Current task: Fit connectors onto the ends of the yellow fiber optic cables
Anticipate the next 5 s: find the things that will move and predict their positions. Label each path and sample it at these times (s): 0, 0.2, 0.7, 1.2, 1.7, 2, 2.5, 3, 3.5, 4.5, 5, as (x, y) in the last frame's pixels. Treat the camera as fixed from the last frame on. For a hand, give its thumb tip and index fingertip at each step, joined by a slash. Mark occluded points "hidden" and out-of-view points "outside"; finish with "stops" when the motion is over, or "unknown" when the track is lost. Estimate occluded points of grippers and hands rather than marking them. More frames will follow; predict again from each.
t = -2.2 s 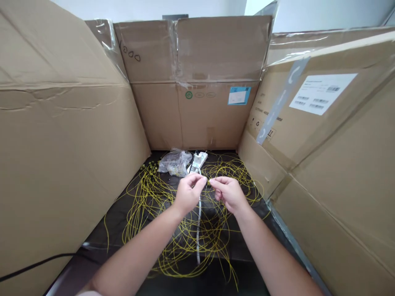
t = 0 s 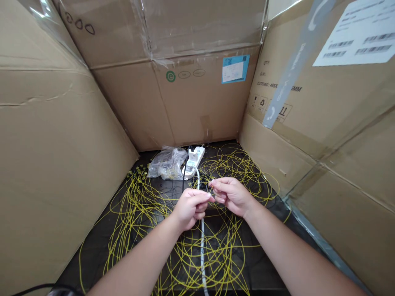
yellow fiber optic cable: (210, 197) (210, 196) (211, 192) (211, 195) (210, 194) (217, 200) (225, 216) (224, 214) stops
left hand: (211, 195)/(214, 201) (210, 194)/(213, 200) (213, 192)/(215, 197) (212, 193)/(210, 202) (213, 192)/(213, 199) (218, 201)/(216, 212) (227, 217)/(222, 229) (226, 215)/(224, 224) (226, 215)/(223, 225) (226, 215)/(225, 222) (225, 212)/(224, 220)
right hand: (212, 183)/(212, 187) (213, 182)/(215, 189) (211, 184)/(215, 192) (211, 187)/(213, 191) (210, 186)/(216, 193) (218, 177)/(224, 184) (216, 186)/(214, 189) (212, 186)/(213, 189) (213, 184)/(214, 189) (215, 189)/(214, 191) (217, 190)/(214, 190)

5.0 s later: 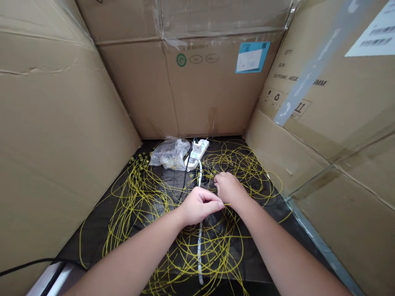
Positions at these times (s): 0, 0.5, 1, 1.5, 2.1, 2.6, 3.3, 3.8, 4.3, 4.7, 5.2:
yellow fiber optic cable: (224, 205) (224, 205) (221, 198) (209, 183) (208, 182) (210, 183) (208, 183) stops
left hand: (226, 206)/(224, 213) (227, 206)/(223, 214) (222, 198)/(220, 204) (210, 181)/(210, 187) (211, 180)/(212, 187) (211, 181)/(208, 195) (211, 181)/(212, 187) (209, 180)/(208, 187) (210, 182)/(210, 189) (210, 182)/(210, 188) (209, 181)/(204, 191)
right hand: (218, 184)/(215, 184) (218, 184)/(217, 185) (221, 182)/(216, 180) (215, 175)/(213, 174) (211, 178)/(212, 176) (212, 178)/(213, 176) (210, 178)/(212, 177) (215, 172)/(214, 170) (216, 173)/(214, 171) (214, 175)/(212, 172) (213, 176)/(210, 172)

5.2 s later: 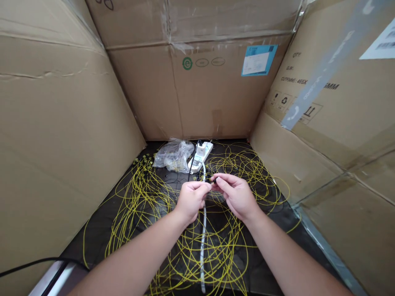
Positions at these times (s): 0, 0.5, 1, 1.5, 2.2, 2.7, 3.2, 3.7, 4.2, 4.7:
left hand: (213, 185)/(209, 195) (213, 184)/(213, 191) (211, 183)/(215, 188) (210, 183)/(213, 187) (209, 182)/(210, 190) (210, 183)/(212, 187) (209, 186)/(213, 186) (209, 184)/(213, 188) (210, 184)/(213, 189) (210, 184)/(211, 191)

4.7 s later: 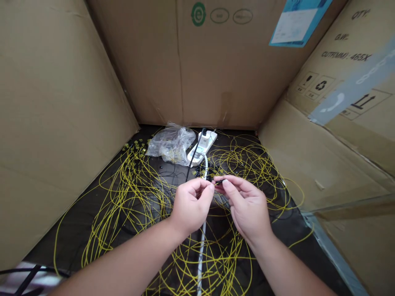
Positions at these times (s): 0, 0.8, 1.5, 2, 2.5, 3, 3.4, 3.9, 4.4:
yellow fiber optic cable: (212, 185) (214, 185) (214, 185) (214, 185) (215, 186) (218, 184) (213, 158) (209, 54) (213, 106)
left hand: (215, 186)/(216, 194) (217, 184)/(216, 195) (218, 185)/(216, 197) (218, 186)/(216, 197) (219, 186)/(217, 195) (222, 184)/(221, 184) (213, 154)/(214, 158) (121, 110)/(130, 116) (125, 142)/(130, 146)
right hand: (225, 183)/(222, 177) (221, 185)/(225, 172) (222, 185)/(224, 173) (223, 184)/(225, 173) (221, 186)/(222, 174) (224, 182)/(218, 174) (248, 118)/(249, 122) unknown

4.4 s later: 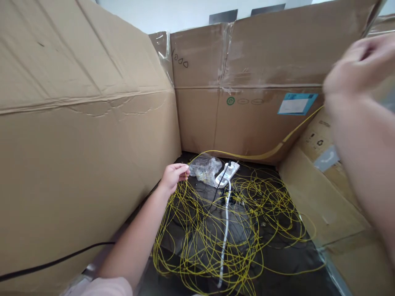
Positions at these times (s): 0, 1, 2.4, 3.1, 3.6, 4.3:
yellow fiber optic cable: (238, 156) (226, 180) (242, 180) (245, 178) (233, 188) (235, 184)
black connector sleeve: hidden hidden hidden hidden (207, 170) (235, 178)
left hand: (190, 166)/(190, 168) (222, 180)/(221, 182) (228, 191)/(227, 192) (224, 191)/(225, 192) (207, 174)/(208, 167) (235, 180)/(241, 182)
right hand: (338, 50)/(322, 60) (236, 184)/(237, 189) (258, 173)/(260, 182) (269, 166)/(270, 174) (266, 217)/(266, 223) (241, 182)/(235, 183)

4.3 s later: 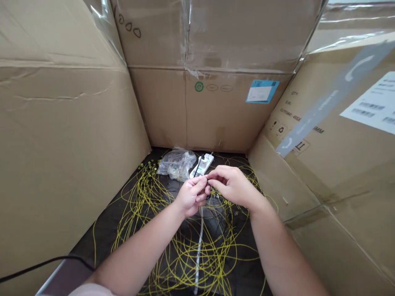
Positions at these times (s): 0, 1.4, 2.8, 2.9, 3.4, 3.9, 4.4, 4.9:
yellow fiber optic cable: (207, 183) (201, 183) (193, 180) (193, 180) (194, 181) (196, 182) (197, 182) (199, 184)
black connector sleeve: (207, 177) (203, 179) (195, 173) (195, 173) (196, 174) (198, 175) (199, 176) (201, 178)
left hand: (207, 179)/(213, 179) (205, 183)/(206, 182) (197, 176)/(198, 174) (197, 176)/(198, 174) (198, 177)/(199, 175) (199, 178)/(200, 176) (201, 179)/(201, 177) (203, 182)/(205, 181)
right hand: (212, 181)/(207, 182) (209, 180)/(207, 185) (218, 189)/(217, 193) (217, 190)/(217, 193) (226, 188)/(225, 193) (230, 203)/(228, 203) (229, 204)/(227, 204) (225, 190)/(223, 193)

